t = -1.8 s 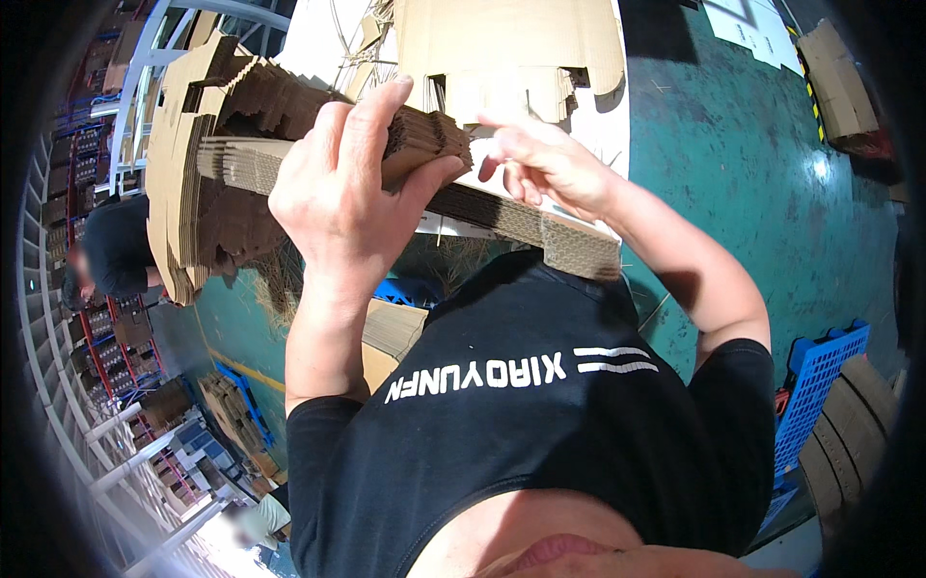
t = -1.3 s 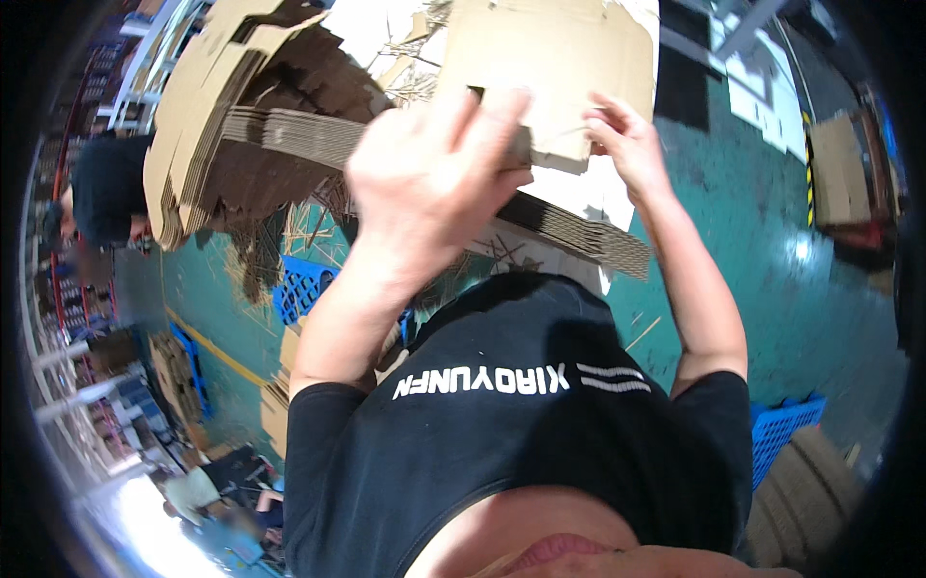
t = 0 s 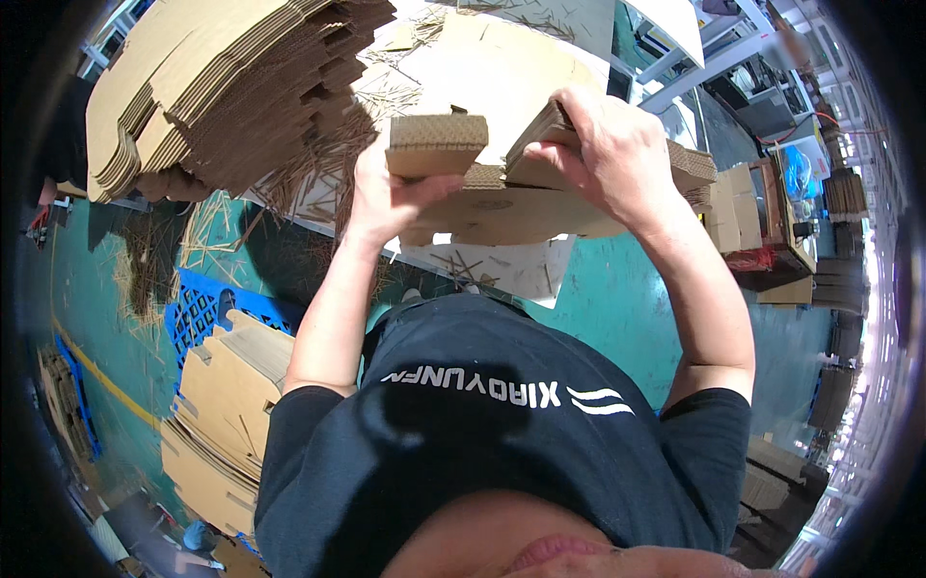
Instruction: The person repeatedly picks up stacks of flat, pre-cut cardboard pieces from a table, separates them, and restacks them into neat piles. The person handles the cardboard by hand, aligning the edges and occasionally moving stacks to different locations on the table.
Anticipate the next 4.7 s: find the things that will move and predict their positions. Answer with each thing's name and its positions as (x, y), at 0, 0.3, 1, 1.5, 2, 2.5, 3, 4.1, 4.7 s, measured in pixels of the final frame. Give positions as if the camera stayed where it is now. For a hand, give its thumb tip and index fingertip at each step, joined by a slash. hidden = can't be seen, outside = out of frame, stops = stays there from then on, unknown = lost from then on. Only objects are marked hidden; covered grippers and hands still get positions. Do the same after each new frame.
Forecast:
stack of flat die-cut cardboard: (521, 188) (552, 214) (571, 242) (572, 240) (641, 142) (663, 59) outside outside outside
stack of flat die-cut cardboard: (514, 79) (514, 79) (514, 79) (514, 79) (514, 79) (514, 79) (514, 79) (498, 115) (496, 113)
left hand: (465, 191)/(449, 146) (452, 266)/(488, 227) (538, 172)/(558, 188) (547, 207)/(565, 205) (382, 169)/(375, 147) (501, 123)/(490, 120) unknown
right hand: (545, 140)/(570, 102) (562, 135)/(607, 114) (589, 179)/(629, 147) (590, 179)/(631, 146) (811, 163)/(811, 149) (790, 197)/(769, 175) outside (568, 172)/(578, 172) (575, 152)/(582, 150)

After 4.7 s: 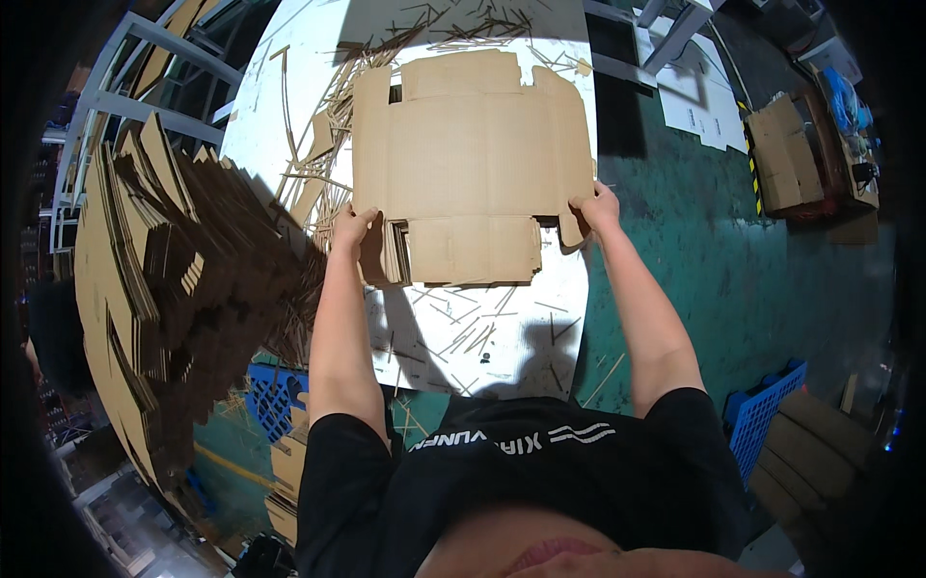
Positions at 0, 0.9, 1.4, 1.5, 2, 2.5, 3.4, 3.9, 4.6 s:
stack of flat die-cut cardboard: (470, 166) (501, 182) (527, 390) (508, 402) (497, 478) (495, 546) (332, 542) (355, 521) (357, 504)
left hand: (374, 210)/(361, 206) (359, 268)/(347, 243) (370, 350)/(353, 315) (362, 349)/(342, 312) (303, 354)/(274, 315) (303, 363)/(273, 324) (325, 396)/(259, 340) (382, 435)/(332, 427) (368, 438)/(354, 435)
right hand: (572, 198)/(583, 187) (604, 252)/(624, 232) (606, 355)/(643, 319) (596, 363)/(643, 319) (614, 391)/(653, 333) (499, 516)/(600, 548) (416, 515)/(376, 528) (415, 526)/(385, 538) (409, 528)/(389, 534)

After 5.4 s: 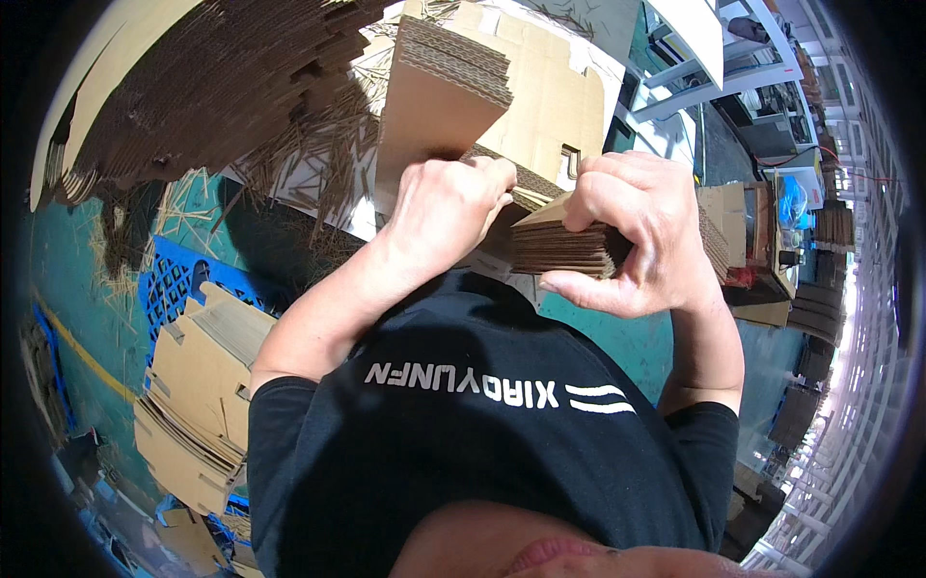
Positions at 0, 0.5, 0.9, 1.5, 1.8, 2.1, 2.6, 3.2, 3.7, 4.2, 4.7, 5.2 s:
stack of flat die-cut cardboard: (518, 217) (524, 225) (563, 212) (561, 212) (622, 242) (615, 232) (629, 248) (620, 245) (602, 256) (535, 217) (504, 239) (516, 211)
left hand: (504, 197)/(500, 183) (504, 289)/(540, 160) (483, 212)/(485, 180) (622, 220)/(695, 120) (629, 303)/(650, 225) (625, 304)/(631, 219) (610, 332)/(615, 267) (620, 354)/(615, 260) (622, 177)/(636, 43) (512, 300)/(496, 211) (468, 282)/(477, 256) (538, 291)/(549, 265)
right hand: (553, 272)/(602, 230) (546, 250)/(592, 205) (725, 295)/(780, 293) (619, 268)/(657, 252) (643, 260)/(659, 236) (631, 243)/(656, 214) (602, 296)/(585, 230) (586, 262)/(646, 132) (560, 302)/(612, 200) (542, 281)/(598, 205) (549, 261)/(603, 205) (553, 245)/(605, 191)

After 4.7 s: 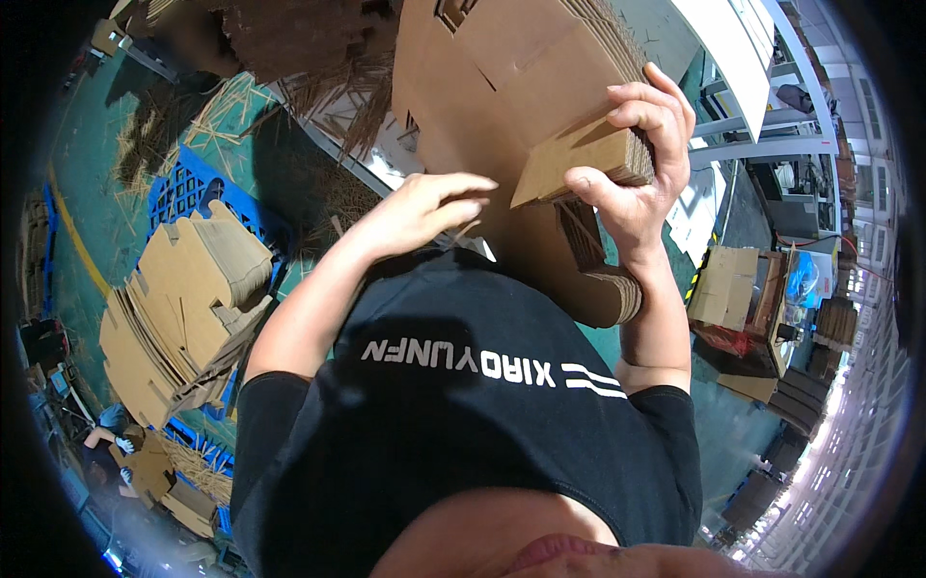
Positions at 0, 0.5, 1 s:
stack of flat die-cut cardboard: (514, 137) (531, 134) (540, 133)
left hand: (469, 214)/(485, 194) (536, 232)/(552, 215) (551, 242)/(571, 232)

